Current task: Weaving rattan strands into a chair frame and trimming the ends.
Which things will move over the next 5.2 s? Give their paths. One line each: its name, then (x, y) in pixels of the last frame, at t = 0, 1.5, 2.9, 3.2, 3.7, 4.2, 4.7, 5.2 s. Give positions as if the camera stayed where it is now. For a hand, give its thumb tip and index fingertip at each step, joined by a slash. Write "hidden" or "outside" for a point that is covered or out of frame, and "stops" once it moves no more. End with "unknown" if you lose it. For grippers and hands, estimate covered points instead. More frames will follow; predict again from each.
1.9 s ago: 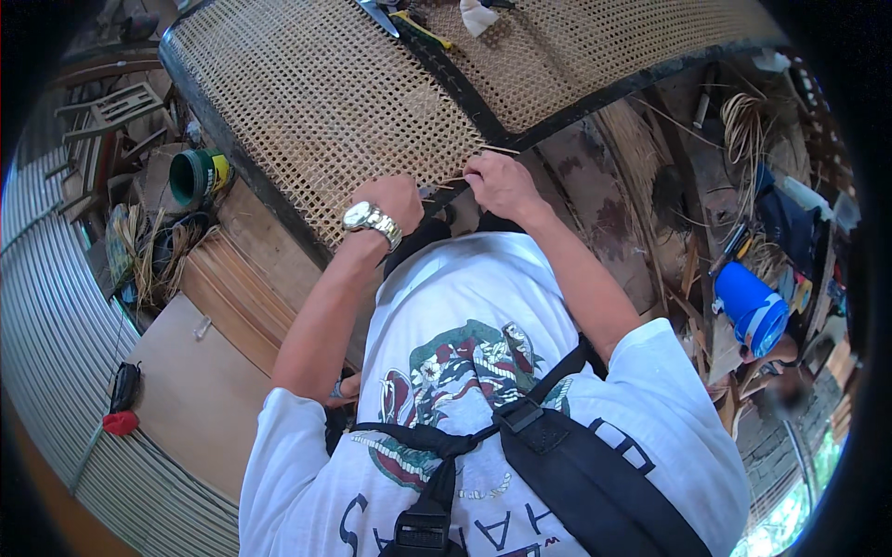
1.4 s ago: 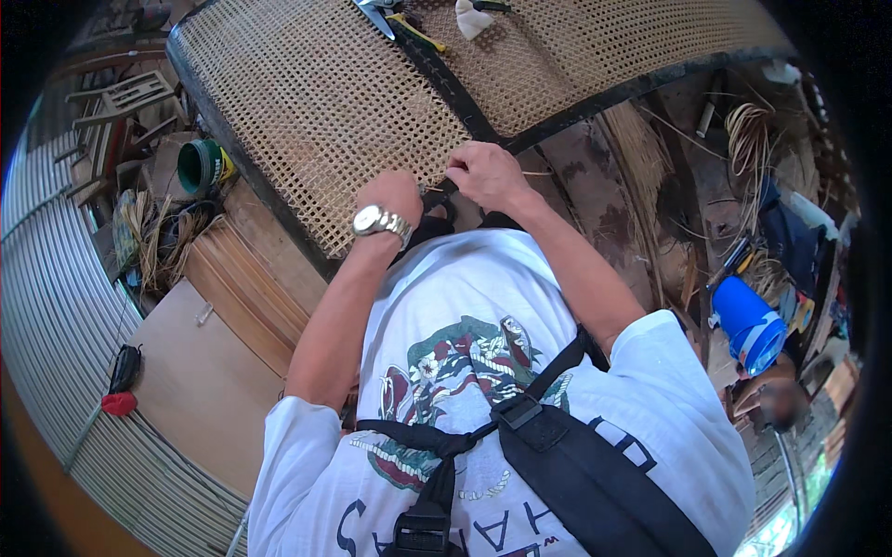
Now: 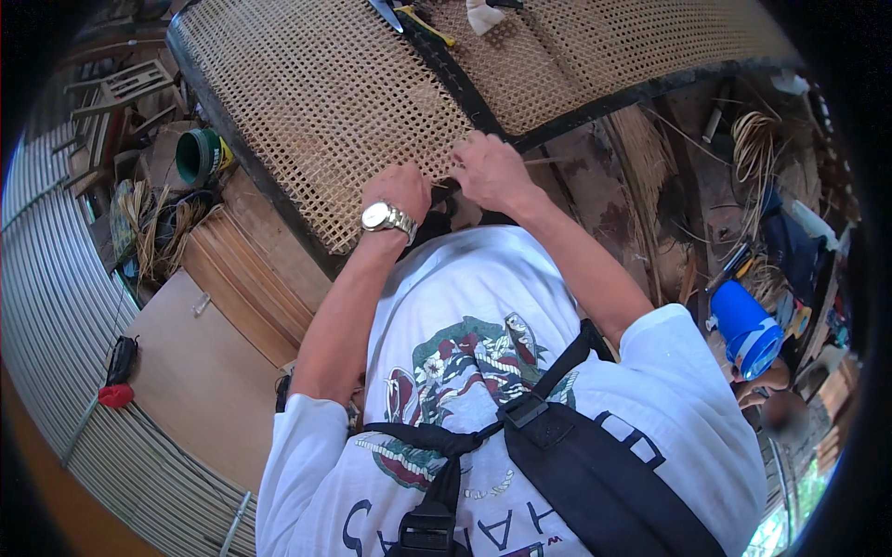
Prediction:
small metal weaving tool: hidden hidden (407, 177) (403, 180) (351, 166) (298, 154) (392, 176) (384, 170)
long thin rattan strand: (440, 178) (420, 172) (413, 170) (414, 170) (387, 178) (358, 164) (410, 166) (399, 168)
left hand: (424, 179)/(408, 186) (416, 176)/(393, 185) (393, 183)/(388, 188) (394, 184)/(390, 190) (360, 175)/(340, 184) (299, 155)/(291, 164) (381, 179)/(374, 182) (383, 177)/(377, 179)
right hand: (459, 165)/(464, 155) (433, 181)/(435, 174) (415, 168)/(427, 167) (422, 169)/(427, 165) (423, 185)/(425, 167) (389, 175)/(383, 168) (418, 161)/(423, 159) (412, 168)/(416, 168)

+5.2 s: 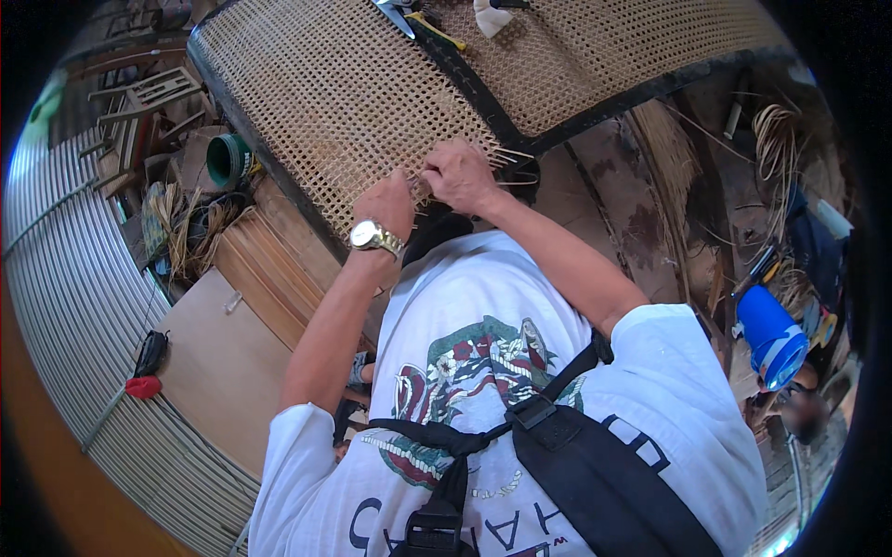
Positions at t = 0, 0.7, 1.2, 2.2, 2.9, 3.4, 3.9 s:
small metal weaving tool: (403, 174) (387, 166) (387, 174) (267, 149) (274, 144) hidden hidden
long thin rattan strand: (418, 171) (480, 185) (555, 204) (346, 159) (357, 160) (408, 173) (394, 167)
left hand: (403, 181)/(398, 183) (394, 173)/(368, 172) (395, 179)/(374, 178) (292, 153)/(284, 160) (295, 148)/(294, 151) (291, 145)/(294, 146) (277, 144)/(280, 148)
right hand: (431, 172)/(436, 171) (498, 190)/(507, 183) (628, 232)/(636, 243) (513, 211)/(529, 210) (439, 179)/(442, 181) (577, 210)/(582, 217) (437, 177)/(440, 179)

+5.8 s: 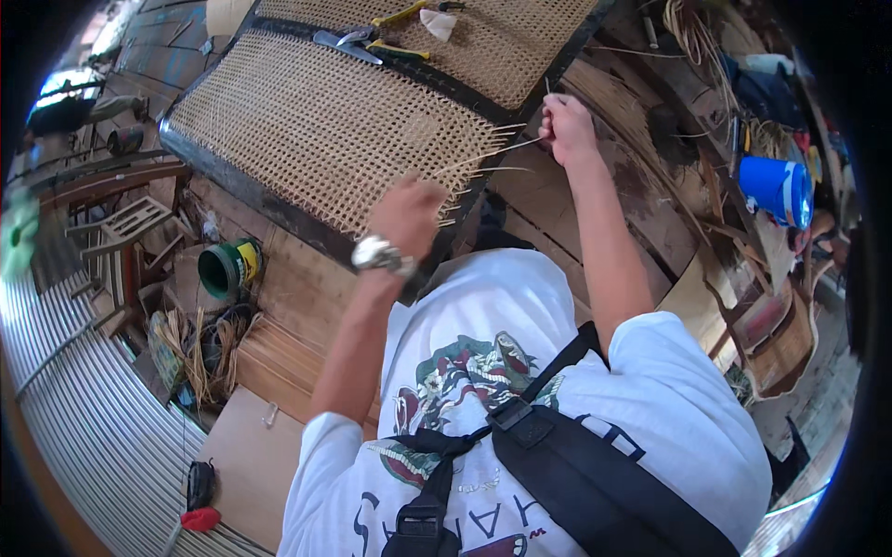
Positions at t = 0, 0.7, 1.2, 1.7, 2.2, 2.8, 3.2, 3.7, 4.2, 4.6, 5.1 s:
small metal weaving tool: hidden (412, 188) hidden hidden hidden (400, 191) (403, 186) (397, 192) (390, 198) hidden hidden
long thin rattan strand: (495, 152) (427, 176) (423, 166) (417, 176) (386, 172) (415, 174) (409, 179) (380, 178) (398, 183) (412, 173) (405, 179)
left hand: (432, 198)/(435, 190) (407, 191)/(401, 206) (414, 187)/(395, 196) (411, 193)/(396, 200) (368, 184)/(355, 199) (395, 189)/(384, 208) (399, 191)/(388, 196) (342, 186)/(317, 199) (385, 196)/(374, 204) (393, 186)/(383, 189) (394, 185)/(376, 198)
right hand: (546, 93)/(542, 96) (438, 167)/(441, 163) (437, 163)/(436, 162) (430, 175)/(431, 170) (401, 167)/(399, 172) (429, 159)/(432, 160) (419, 182)/(424, 176) (422, 156)/(419, 138) (410, 170)/(417, 167) (418, 164)/(423, 165) (411, 179)/(412, 169)

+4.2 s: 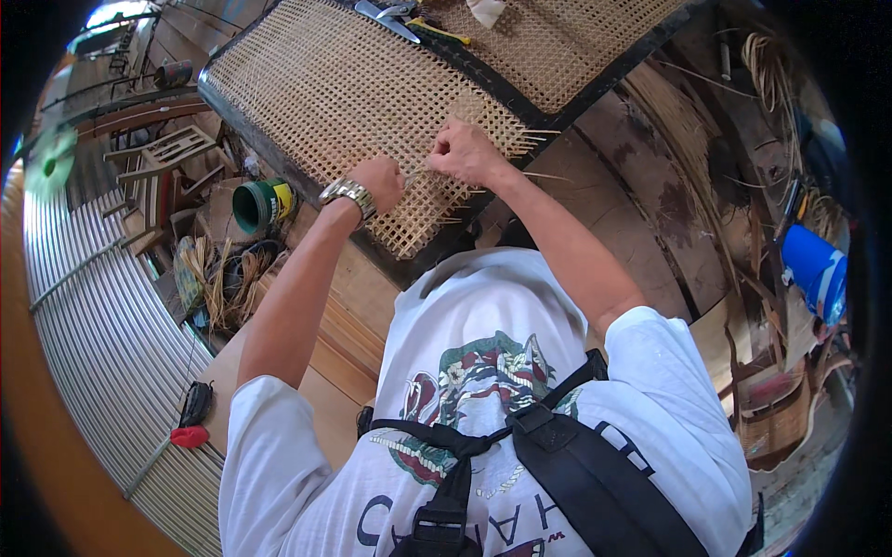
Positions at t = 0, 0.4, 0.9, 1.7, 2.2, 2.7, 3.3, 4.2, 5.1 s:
small metal weaving tool: (408, 181) hidden hidden (400, 155) (412, 162) (319, 179) (384, 173) (404, 178) (397, 176)
long thin rattan strand: (418, 168) (433, 160) (425, 165) (420, 159) (459, 166) (368, 176) (428, 161) (418, 165) (324, 157)
left hand: (402, 179)/(392, 184) (411, 170)/(403, 171) (413, 171)/(395, 178) (400, 169)/(382, 164) (414, 177)/(395, 176) (330, 187)/(308, 194) (378, 174)/(370, 179) (401, 184)/(390, 199) (285, 161)/(270, 179)
right hand: (432, 158)/(441, 155) (440, 153)/(446, 154) (430, 168)/(433, 157) (436, 158)/(452, 165) (457, 171)/(463, 167) (399, 172)/(399, 166) (448, 159)/(446, 156) (431, 159)/(433, 157) (355, 160)/(351, 159)

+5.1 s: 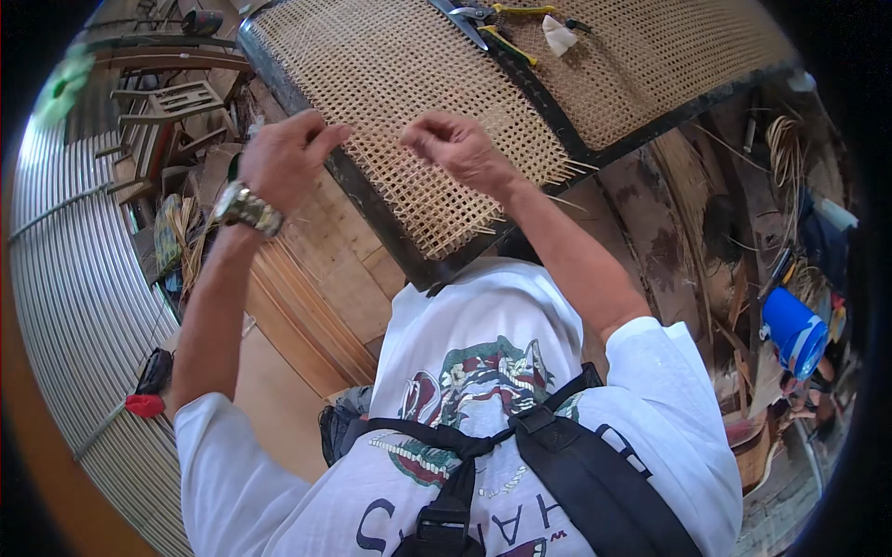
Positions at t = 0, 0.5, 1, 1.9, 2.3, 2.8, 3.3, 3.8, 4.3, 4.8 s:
small metal weaving tool: (435, 174) (431, 172) (426, 171) (415, 168) (419, 167) (424, 165) (419, 166) stops
long thin rattan strand: (379, 136) (451, 168) (441, 166) (443, 167) (449, 161) (442, 164) (370, 132) (427, 161) (435, 157) (422, 159)
left hand: (338, 129)/(313, 145) (415, 170)/(407, 172) (427, 173)/(414, 178) (410, 173)/(399, 174) (419, 169)/(411, 171) (424, 163)/(402, 169) (337, 120)/(306, 133) (402, 170)/(390, 170) (408, 173)/(402, 176) (413, 168)/(397, 173)
right hand: (410, 149)/(404, 146) (470, 157)/(474, 159) (454, 165)/(459, 168) (463, 160)/(469, 163) (460, 153)/(466, 151) (445, 168)/(452, 166) (395, 151)/(386, 147) (439, 157)/(445, 162) (450, 153)/(459, 152) (431, 161)/(436, 162)

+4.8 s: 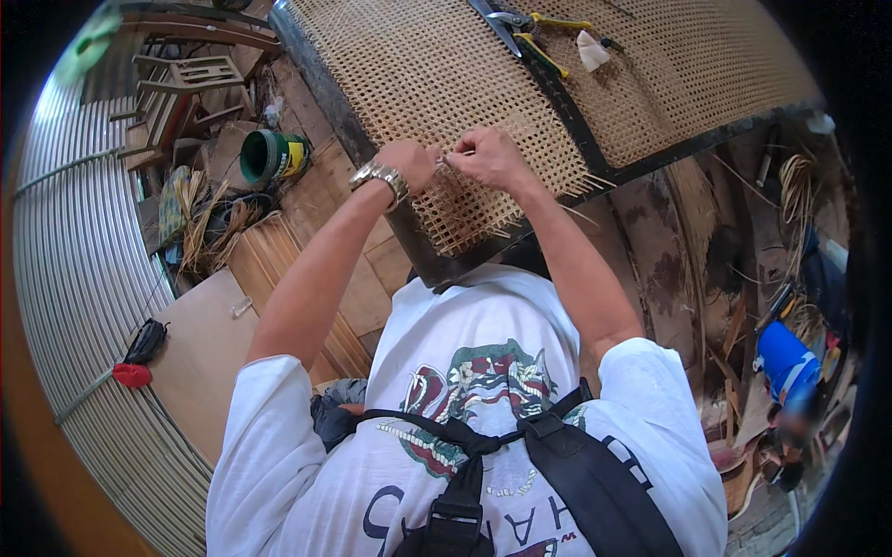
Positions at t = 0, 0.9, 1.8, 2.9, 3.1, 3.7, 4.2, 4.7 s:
small metal weaving tool: (438, 160) (421, 160) hidden hidden (423, 161) (322, 148) (362, 154) (406, 162)
long thin rattan strand: (445, 156) (438, 153) (383, 150) (436, 153) (433, 152) (378, 165) (422, 148) (415, 153)
left hand: (434, 163)/(418, 167) (415, 159)/(401, 166) (362, 141)/(338, 146) (412, 164)/(404, 165) (414, 155)/(402, 163) (312, 149)/(309, 155) (398, 158)/(387, 159) (393, 157)/(390, 168)
right hand: (454, 159)/(458, 160) (452, 151)/(464, 152) (444, 162)/(444, 157) (440, 148)/(446, 148) (436, 155)/(442, 152) (409, 163)/(404, 147) (431, 142)/(444, 141) (422, 151)/(432, 147)

